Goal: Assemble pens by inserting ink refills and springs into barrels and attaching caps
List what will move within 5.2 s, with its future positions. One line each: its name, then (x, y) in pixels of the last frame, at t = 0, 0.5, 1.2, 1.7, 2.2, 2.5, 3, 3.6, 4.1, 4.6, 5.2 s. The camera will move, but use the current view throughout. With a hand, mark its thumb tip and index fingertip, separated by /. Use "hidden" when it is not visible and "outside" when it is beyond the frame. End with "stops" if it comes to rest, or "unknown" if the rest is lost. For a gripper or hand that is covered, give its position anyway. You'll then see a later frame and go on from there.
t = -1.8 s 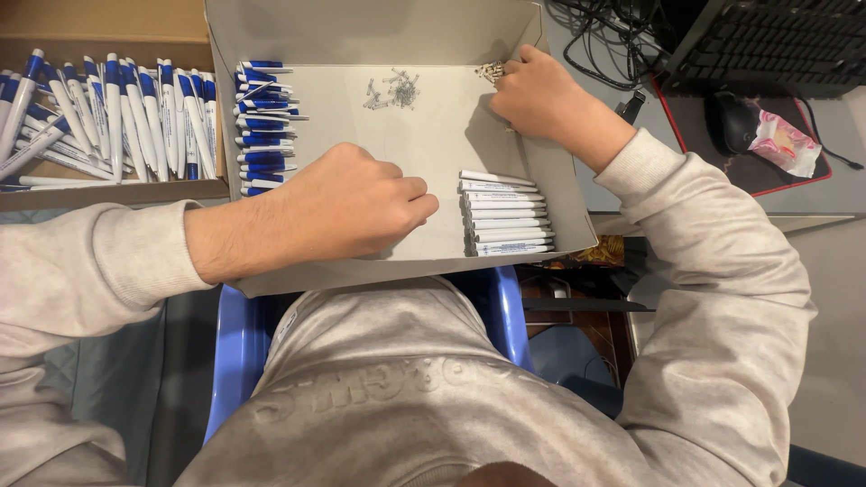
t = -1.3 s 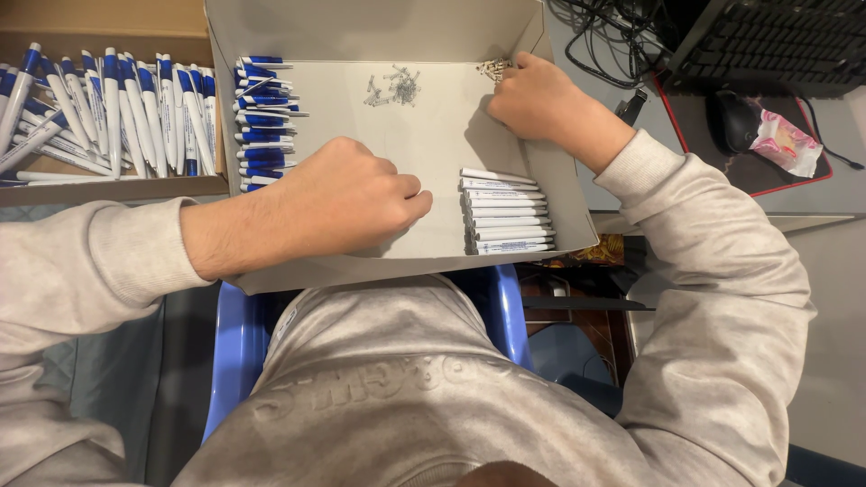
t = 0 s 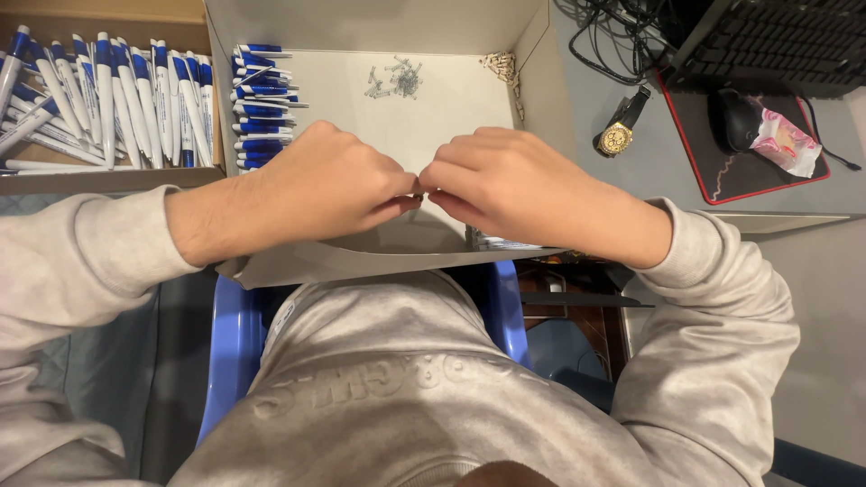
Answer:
white pen barrel: hidden hidden hidden hidden hidden hidden (420, 201) (432, 170) (452, 153) (471, 159) (471, 169)
left hand: (408, 195)/(380, 196) (401, 197)/(400, 197) (404, 198)/(403, 198) (401, 199)/(396, 197) (402, 207)/(401, 202) (404, 198)/(403, 196) (408, 186)/(410, 183) (421, 155)/(408, 165) (367, 143)/(356, 132) (279, 120)/(273, 113) (282, 126)/(275, 125)
right hand: (432, 190)/(437, 186) (424, 198)/(430, 205) (427, 199)/(433, 203) (427, 203)/(430, 204) (431, 200)/(435, 205) (437, 189)/(432, 198) (435, 176)/(424, 177) (431, 190)/(412, 138) (452, 166)/(434, 143) (471, 172)/(449, 147) (470, 181)/(445, 157)

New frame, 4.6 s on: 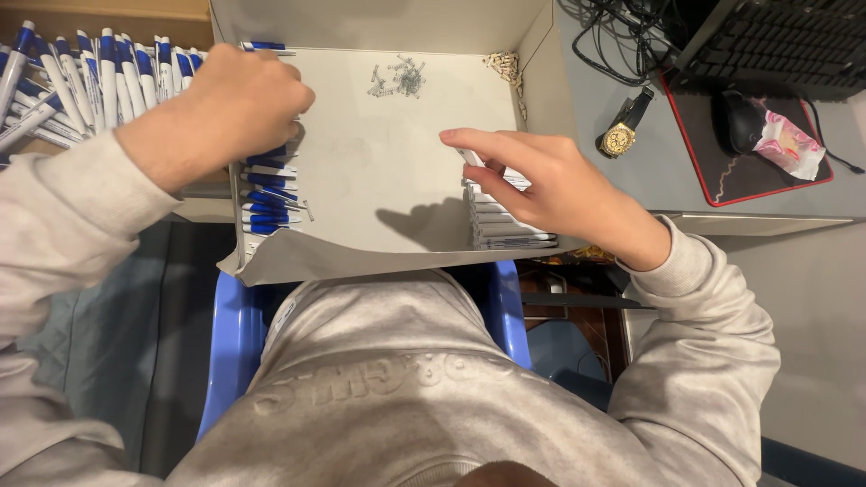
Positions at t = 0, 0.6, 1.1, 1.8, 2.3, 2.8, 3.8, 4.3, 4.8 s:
white pen barrel: (472, 158) (472, 168) (474, 175) (482, 181) (471, 183) (473, 182) (469, 177) stops
blue pen cap with white clip: hidden hidden hidden hidden hidden hidden (358, 139) (382, 157) (391, 163)
left hand: (281, 119)/(274, 111) (284, 125)/(277, 124) (260, 117)/(267, 132) (267, 125)/(271, 134) (262, 122)/(270, 135) (261, 110)/(276, 120) (368, 113)/(385, 141) (383, 167)/(420, 130) (401, 174)/(410, 155)
right hand: (472, 171)/(450, 146) (470, 180)/(446, 156) (468, 182)/(438, 154) (466, 186)/(447, 172) (454, 185)/(431, 171) (455, 182)/(437, 173) (464, 179)/(439, 163) (463, 170)/(447, 162) (442, 183)/(423, 165)

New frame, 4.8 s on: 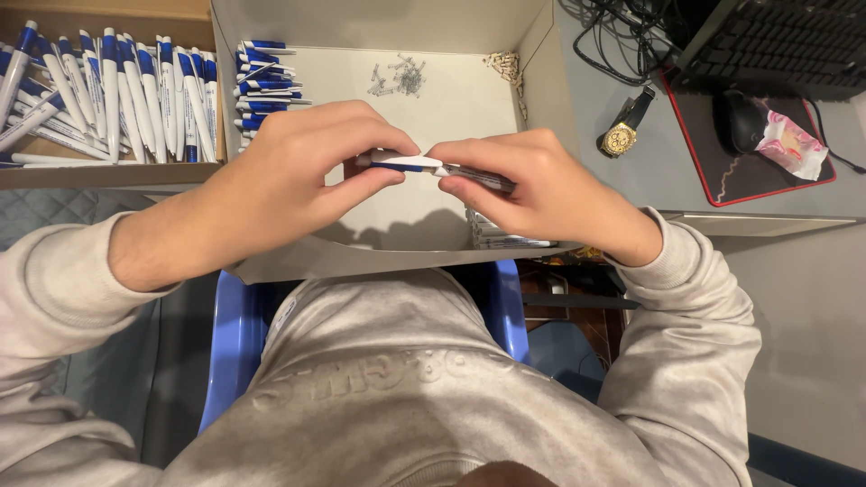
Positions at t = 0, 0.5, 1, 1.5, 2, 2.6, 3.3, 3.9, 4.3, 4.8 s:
white pen barrel: (476, 176) (474, 177) (466, 185) (452, 187) (449, 192) (469, 195) (455, 206) (462, 199) (461, 193) (459, 200)
blue pen cap with white clip: (394, 164) (400, 169) (402, 181) (407, 189) (405, 196) (403, 194) (369, 217) (375, 205) (387, 199) (389, 205)
left hand: (403, 175)/(412, 156) (398, 181)/(413, 160) (402, 191)/(415, 172) (409, 199)/(417, 185) (414, 206)/(410, 203) (413, 205)/(423, 186) (359, 224)/(388, 190) (361, 208)/(380, 194) (372, 203)/(389, 195) (382, 206)/(395, 196)
right hand: (444, 184)/(425, 166) (439, 187)/(421, 171) (434, 196)/(441, 166) (432, 195)/(444, 167) (435, 201)/(443, 178) (449, 213)/(441, 159) (504, 201)/(501, 192) (511, 192)/(503, 187) (520, 185)/(505, 196) (530, 186)/(520, 232)

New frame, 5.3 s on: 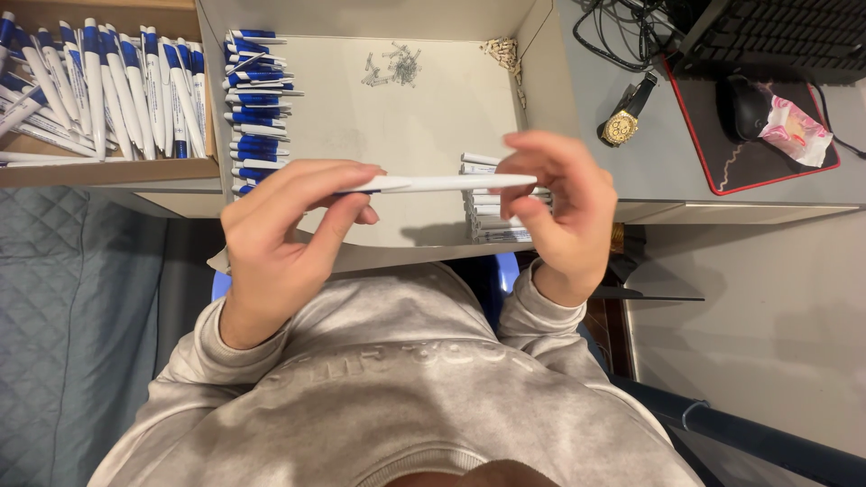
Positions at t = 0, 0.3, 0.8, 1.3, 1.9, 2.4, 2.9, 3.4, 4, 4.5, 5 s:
white pen barrel: (457, 183) (453, 188) (462, 188) (457, 193) (460, 198) (455, 190) (455, 196) (457, 203) (459, 205) (461, 208) (463, 200)
blue pen cap with white clip: (360, 187) (355, 196) (364, 204) (368, 207) (372, 209) (353, 200) (355, 207) (363, 212) (368, 213) (371, 213) (365, 206)
left hand: (359, 189)/(367, 177) (364, 193)/(369, 177) (377, 201)/(379, 182) (383, 207)/(385, 187) (388, 210)/(390, 193) (366, 192)/(369, 181) (376, 200)/(379, 194) (386, 209)/(384, 195) (394, 218)/(388, 197) (394, 218)/(391, 200) (394, 209)/(390, 189)
right hand: (517, 197)/(512, 153) (509, 181)/(516, 177) (517, 174)/(513, 173) (523, 172)/(510, 187) (534, 177)/(527, 222) (500, 184)/(513, 170) (505, 188)/(507, 186) (518, 190)/(507, 198) (532, 198)/(522, 226) (534, 201)/(534, 235) (512, 197)/(500, 196)

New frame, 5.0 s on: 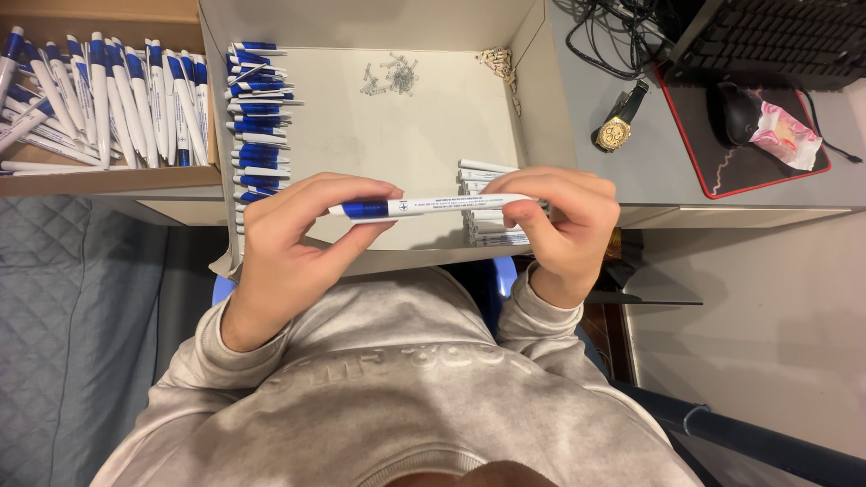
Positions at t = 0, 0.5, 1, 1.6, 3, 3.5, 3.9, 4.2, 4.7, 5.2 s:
white pen barrel: (460, 204) (457, 196) (458, 200) (462, 200) (466, 201) (464, 193) (462, 193) (458, 195) (444, 202) (273, 173)
blue pen cap with white clip: (364, 210) (369, 206) (372, 205) (368, 205) (376, 210) (377, 209) (375, 209) (368, 208) (355, 212) (153, 169)
left hand: (393, 213)/(389, 193) (379, 204)/(381, 187) (377, 203)/(378, 195) (381, 207)/(374, 196) (387, 217)/(377, 194) (385, 215)/(378, 191) (384, 211)/(380, 193) (378, 212)/(376, 191) (365, 213)/(359, 197) (182, 163)/(151, 155)
right hand: (507, 201)/(496, 200) (504, 183)/(508, 183) (516, 176)/(512, 186) (501, 193)/(500, 186) (522, 196)/(508, 202) (508, 179)/(507, 175) (504, 180)/(507, 172) (499, 183)/(496, 181) (483, 197)/(480, 188) (519, 184)/(508, 185)

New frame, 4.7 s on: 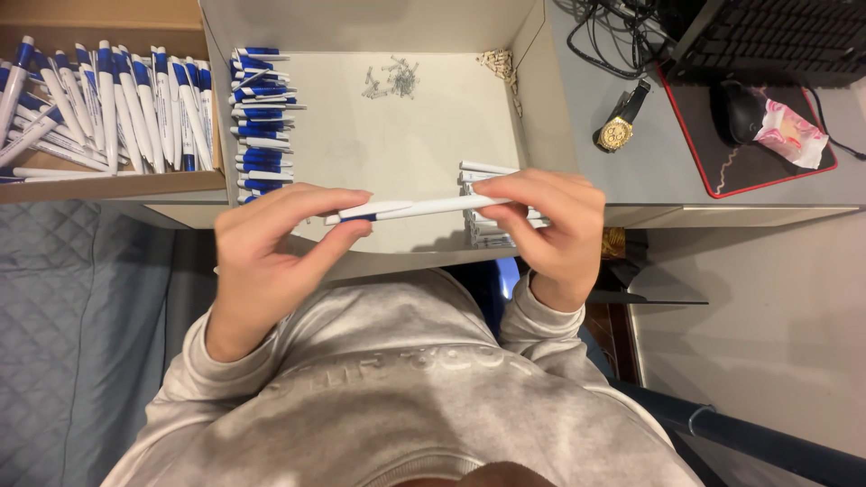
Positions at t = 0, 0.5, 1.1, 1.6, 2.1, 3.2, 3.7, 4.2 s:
white pen barrel: (444, 204) (275, 178) (123, 143) (118, 120) (121, 118) hidden hidden hidden
blue pen cap with white clip: (356, 215) (158, 175) (57, 41) (98, 26) (113, 21) hidden hidden hidden
left hand: (366, 217)/(360, 201) (187, 169)/(156, 162) (49, 23)/(49, 33) (91, 13)/(98, 11) (122, 15)/(106, 34) (168, 58)/(146, 26) (178, 54)/(152, 18) unknown
right hand: (483, 199)/(480, 190) (519, 187)/(508, 187) (488, 185)/(482, 180) (481, 192)/(473, 192) (482, 192)/(474, 192) (480, 192)/(474, 193) (480, 194)/(473, 194) (505, 182)/(492, 189)

